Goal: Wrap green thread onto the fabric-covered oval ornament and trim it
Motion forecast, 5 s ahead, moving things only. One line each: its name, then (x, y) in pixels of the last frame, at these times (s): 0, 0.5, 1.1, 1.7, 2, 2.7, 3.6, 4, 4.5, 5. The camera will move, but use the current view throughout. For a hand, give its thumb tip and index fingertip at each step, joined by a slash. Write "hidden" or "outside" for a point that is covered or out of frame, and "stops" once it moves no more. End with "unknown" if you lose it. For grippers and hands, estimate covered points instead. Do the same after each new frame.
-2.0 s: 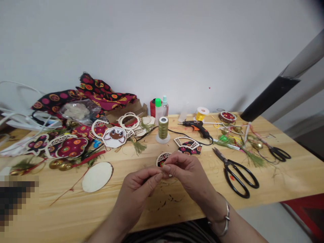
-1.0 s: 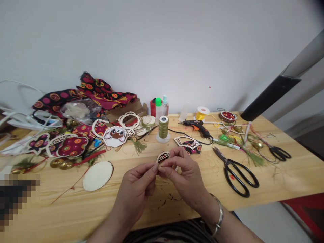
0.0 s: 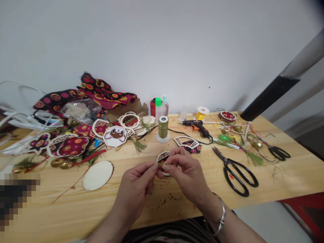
left hand: (159, 165)/(161, 170) (159, 166)/(161, 167) (160, 166)/(159, 171) (159, 165)/(160, 169) (160, 165)/(160, 171) (161, 167)/(163, 171) (167, 171)/(166, 180) (162, 166)/(165, 175) (165, 169)/(166, 175) (167, 170)/(167, 178)
right hand: (164, 167)/(165, 169) (159, 174)/(156, 175) (164, 167)/(163, 169) (162, 172)/(159, 168) (162, 170)/(160, 170) (168, 165)/(163, 168) (168, 167)/(163, 171) (169, 164)/(166, 170) stops

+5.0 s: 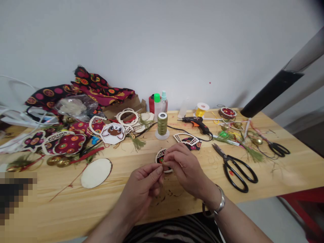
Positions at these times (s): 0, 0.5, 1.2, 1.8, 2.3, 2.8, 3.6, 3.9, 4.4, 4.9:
green thread strand: (163, 165) (160, 161) (146, 155) (144, 161) (135, 156) (142, 161) (164, 163) (161, 170) (163, 169) (164, 167)
left hand: (166, 168)/(166, 175) (161, 166)/(163, 163) (145, 155)/(148, 149) (129, 151)/(128, 153) (110, 156)/(103, 155) (105, 162)/(109, 159) (164, 164)/(171, 156) (162, 173)/(170, 159) (162, 172)/(168, 170) (163, 171)/(165, 176)
right hand: (168, 160)/(164, 166) (170, 158)/(163, 159) (149, 158)/(137, 153) (155, 163)/(152, 170) (167, 154)/(165, 158) (173, 153)/(171, 158) (168, 168)/(165, 177) (165, 170)/(163, 175) (169, 164)/(167, 171) (171, 159)/(170, 164)

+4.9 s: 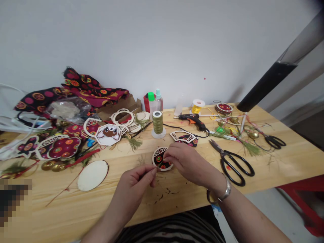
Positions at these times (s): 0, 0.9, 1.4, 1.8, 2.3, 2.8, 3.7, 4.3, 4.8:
green thread strand: (159, 166) (154, 165) (154, 165) (152, 165) (153, 167) (153, 170) (154, 170) (159, 175) (157, 171)
large black scissors: (230, 160) (229, 161) (223, 167) (182, 191) (179, 189) (178, 186) (180, 186) (185, 189) (201, 171)
left hand: (159, 170)/(161, 175) (154, 164)/(155, 165) (153, 165)/(155, 165) (152, 164)/(155, 164) (155, 167)/(158, 165) (157, 170)/(160, 167) (156, 170)/(160, 167) (158, 175)/(165, 177) (156, 172)/(162, 172)
right hand: (166, 157)/(166, 162) (230, 164)/(232, 162) (215, 172)/(218, 164) (175, 211)/(179, 197) (171, 198)/(179, 192) (170, 195)/(179, 192) (169, 193)/(182, 193) (170, 198)/(174, 200) (191, 176)/(195, 176)

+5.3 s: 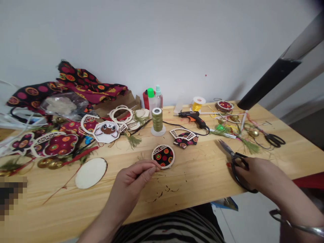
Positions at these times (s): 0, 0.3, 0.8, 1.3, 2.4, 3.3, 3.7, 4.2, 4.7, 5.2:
green thread strand: (155, 167) (154, 169) (154, 169) (159, 171) (151, 131) (152, 133) (152, 134) (154, 136) (155, 136) (156, 134)
large black scissors: (228, 165) (240, 164) (236, 163) stops
left hand: (155, 168)/(160, 167) (153, 169)/(159, 168) (154, 168)/(160, 170) (160, 173)/(167, 168) (154, 128)/(156, 130) (155, 133)/(156, 135) (155, 133)/(158, 135) (157, 136)/(160, 139) (156, 136)/(161, 134) (157, 135)/(161, 135)

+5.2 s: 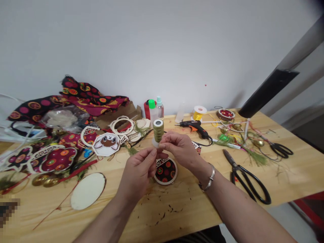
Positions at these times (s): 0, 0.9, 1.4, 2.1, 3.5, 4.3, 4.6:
green thread strand: (157, 148) (145, 168) (144, 167) (153, 147) (149, 152) (150, 152) (152, 149)
left hand: (159, 150)/(163, 149) (142, 143)/(145, 142) (142, 143)/(145, 143) (147, 145)/(150, 146) (152, 147)/(153, 146) (153, 147)/(154, 145) (154, 148)/(155, 148)
right hand: (160, 145)/(163, 150) (151, 174)/(162, 173) (159, 172)/(162, 177) (160, 147)/(161, 151) (153, 159)/(154, 163) (153, 156)/(154, 161) (155, 149)/(155, 148)

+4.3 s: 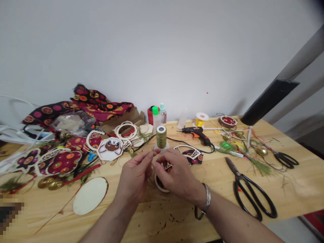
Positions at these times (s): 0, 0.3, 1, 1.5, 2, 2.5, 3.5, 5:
green thread strand: (153, 157) (155, 154) (159, 155) (160, 159) (160, 158) (162, 155) (160, 151) (152, 149)
left hand: (156, 152)/(157, 151) (157, 154)/(158, 154) (160, 156)/(163, 158) (160, 156)/(161, 162) (162, 159)/(163, 165) (163, 158)/(166, 162) (161, 158)/(163, 156) (139, 143)/(139, 138)
right hand: (156, 162)/(157, 167) (158, 155)/(158, 154) (161, 153)/(160, 157) (159, 158)/(155, 152) (160, 158)/(159, 156) (162, 153)/(165, 154) (166, 145)/(158, 142) (163, 151)/(164, 156)

